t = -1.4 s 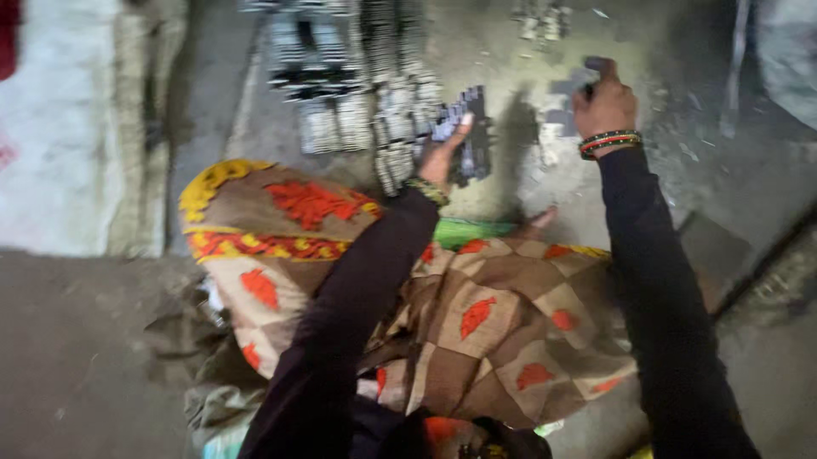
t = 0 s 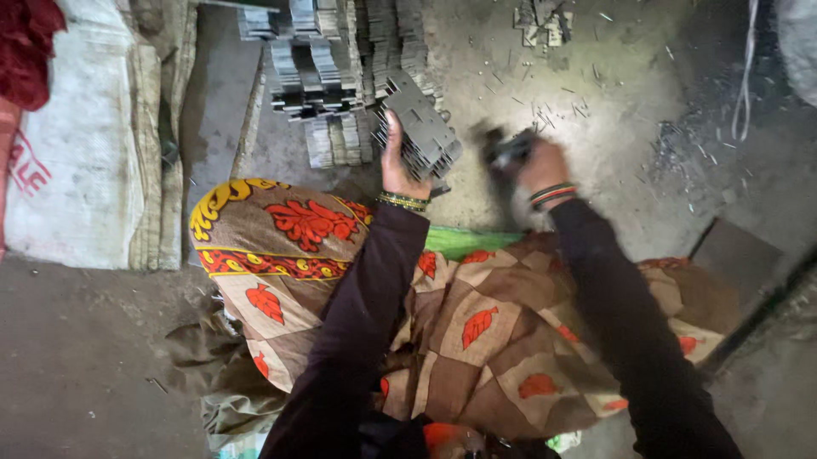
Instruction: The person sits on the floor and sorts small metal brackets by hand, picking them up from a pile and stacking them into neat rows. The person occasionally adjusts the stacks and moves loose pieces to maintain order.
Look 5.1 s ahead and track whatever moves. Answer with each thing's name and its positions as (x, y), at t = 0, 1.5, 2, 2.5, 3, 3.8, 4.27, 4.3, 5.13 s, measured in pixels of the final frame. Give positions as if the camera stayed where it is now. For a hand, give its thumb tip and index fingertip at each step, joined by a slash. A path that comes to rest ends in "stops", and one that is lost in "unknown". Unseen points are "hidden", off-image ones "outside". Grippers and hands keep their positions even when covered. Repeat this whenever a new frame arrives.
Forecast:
thick stack of dark notched metal brackets: (419, 130) (451, 144) (456, 148) (457, 146) (457, 149) (488, 155) (508, 154) (508, 157) (488, 149)
left hand: (387, 120)/(416, 104) (443, 132)/(449, 119) (447, 128)/(469, 131) (456, 133)/(463, 129) (447, 138)/(467, 130) (476, 189)/(450, 116) (482, 185)/(477, 126) (483, 189)/(480, 127) (496, 162)/(502, 120)
right hand: (513, 168)/(519, 153) (578, 148)/(587, 141) (493, 121)/(482, 83) (519, 146)/(522, 131) (564, 111)/(566, 95) (494, 180)/(502, 130) (501, 186)/(544, 136) (498, 187)/(542, 139) (490, 172)/(521, 120)

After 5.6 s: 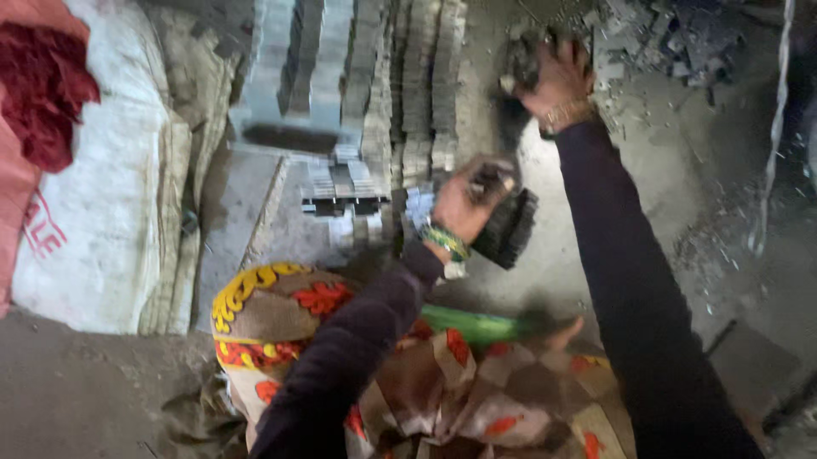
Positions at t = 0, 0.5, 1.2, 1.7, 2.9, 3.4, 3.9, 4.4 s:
bunch of grey notched metal brackets: (486, 182) (498, 200) (502, 204) (498, 204) (450, 150) (483, 170) (480, 178) (502, 239)
heap of loose metal brackets: (657, 38) (637, 73) (617, 107) (603, 154) (598, 177) stops
left hand: (509, 182)/(505, 167) (522, 209)/(522, 191) (524, 217)/(525, 197) (520, 216)/(520, 194) (465, 160)/(475, 149) (493, 173)/(490, 154) (494, 175)/(506, 175) (497, 203)/(518, 209)

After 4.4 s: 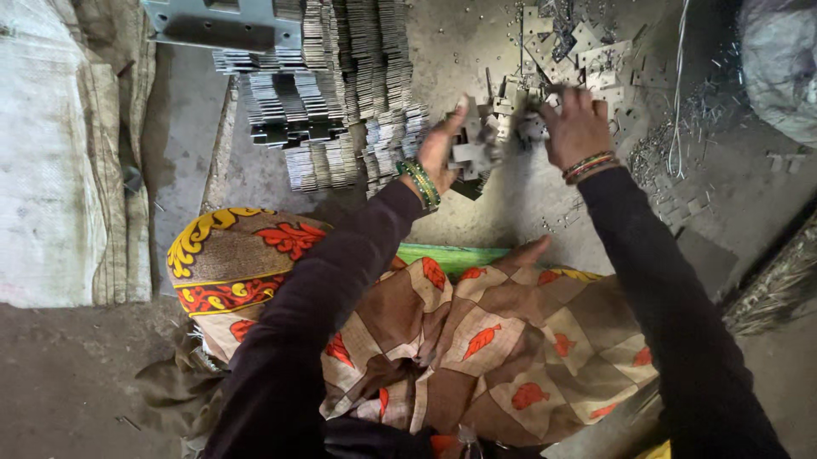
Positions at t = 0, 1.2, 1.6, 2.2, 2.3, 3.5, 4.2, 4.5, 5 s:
bunch of grey notched metal brackets: (468, 144) (466, 178) (482, 185) (481, 169) (481, 168) (494, 165) (487, 172) (495, 168) (497, 185)
left hand: (461, 103)/(482, 114) (470, 163)/(472, 155) (486, 168)/(487, 163) (492, 161)/(494, 158) (490, 161)/(490, 152) (504, 153)/(510, 156) (504, 164)/(504, 156) (501, 151)/(506, 149) (501, 145)/(513, 154)
right hand: (554, 131)/(544, 102) (550, 142)/(541, 122) (586, 131)/(592, 115) (571, 174)/(576, 163) (550, 169)/(550, 162) (625, 154)/(643, 128) (592, 154)/(606, 137) (592, 142)/(590, 122) (602, 131)/(603, 121)

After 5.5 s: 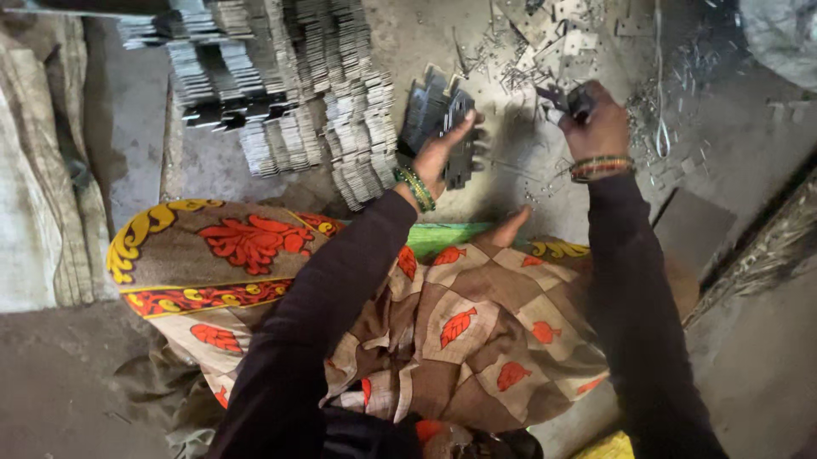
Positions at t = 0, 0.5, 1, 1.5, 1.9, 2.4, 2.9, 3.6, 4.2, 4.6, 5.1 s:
bunch of grey notched metal brackets: (460, 140) (460, 141) (464, 143) (469, 136) (475, 151) (460, 127) (458, 116) (456, 127) (452, 132) stops
left hand: (469, 116)/(482, 122) (451, 111)/(480, 118) (463, 111)/(493, 120) (458, 109)/(485, 111) (472, 118)/(493, 117) (442, 98)/(474, 100) (464, 107)/(466, 96) (442, 91)/(477, 101) (453, 97)/(472, 106) (457, 100)/(475, 110) (455, 105)/(473, 114)
right hand: (561, 120)/(573, 102) (589, 77)/(597, 72) (578, 75)/(573, 34) (586, 107)/(619, 91) (547, 97)/(544, 86) (563, 138)/(574, 95) (548, 120)/(545, 110) (608, 53)/(622, 28) (596, 88)/(608, 57) (598, 113)/(603, 76) (590, 141)/(603, 109)

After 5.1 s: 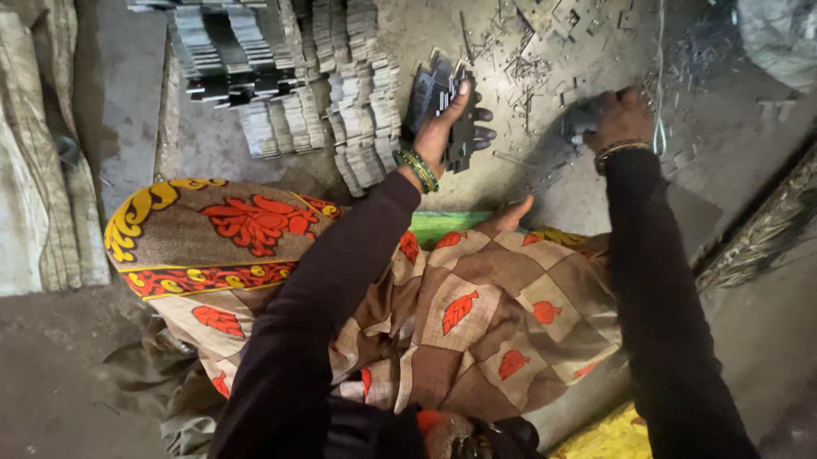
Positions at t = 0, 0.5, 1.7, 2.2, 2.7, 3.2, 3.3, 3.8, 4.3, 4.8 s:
bunch of grey notched metal brackets: (457, 122) (467, 126) (461, 114) (462, 123) (455, 104) (446, 100) (444, 102) (433, 95) (433, 104) (445, 90)
left hand: (464, 90)/(480, 102) (464, 94)/(484, 100) (454, 80)/(476, 84) (458, 85)/(477, 87) (447, 76)/(473, 80) (436, 71)/(463, 76) (435, 71)/(457, 72) (435, 72)/(446, 66) (441, 83)/(440, 74) (440, 76)/(449, 74)
right hand: (590, 136)/(604, 104) (566, 133)/(597, 102) (580, 48)/(601, 8) (510, 111)/(513, 95) (543, 91)/(583, 74) (528, 91)/(541, 87) (532, 89)/(546, 83) (527, 23)/(540, 31) (537, 88)/(541, 44) (522, 34)/outside

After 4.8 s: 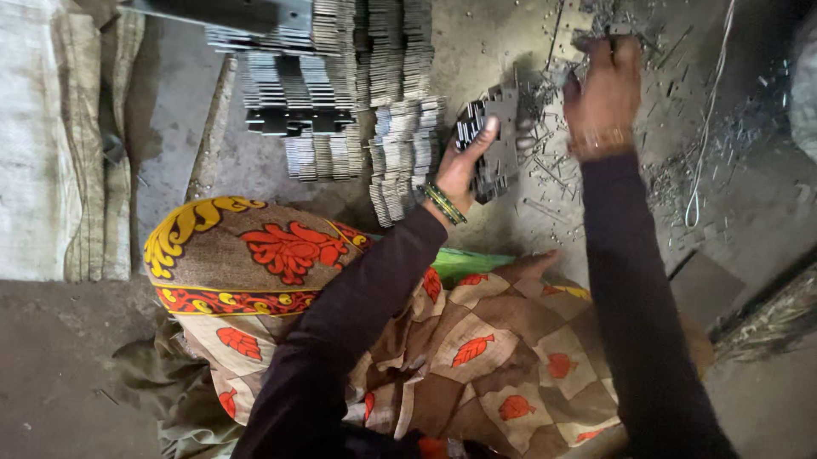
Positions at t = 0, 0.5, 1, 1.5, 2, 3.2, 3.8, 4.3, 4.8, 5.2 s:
bunch of grey notched metal brackets: (490, 142) (483, 144) (489, 149) (498, 161) (498, 161) (485, 154) (501, 166) (503, 170) (491, 160) (491, 162)
left hand: (489, 130)/(496, 124) (489, 130)/(489, 118) (496, 136)/(496, 125) (499, 153)/(511, 148) (507, 146)/(505, 133) (498, 143)/(492, 124) (509, 163)/(514, 155) (510, 169)/(513, 157) (502, 159)/(498, 141) (506, 159)/(500, 138)
right hand: (571, 91)/(593, 57) (570, 78)/(614, 64) (612, 101)/(619, 103) (604, 113)/(642, 57) (608, 107)/(630, 105) (584, 110)/(610, 94) (548, 118)/(550, 112) (572, 139)/(568, 125) (587, 133)/(595, 119) (578, 147)/(601, 126)

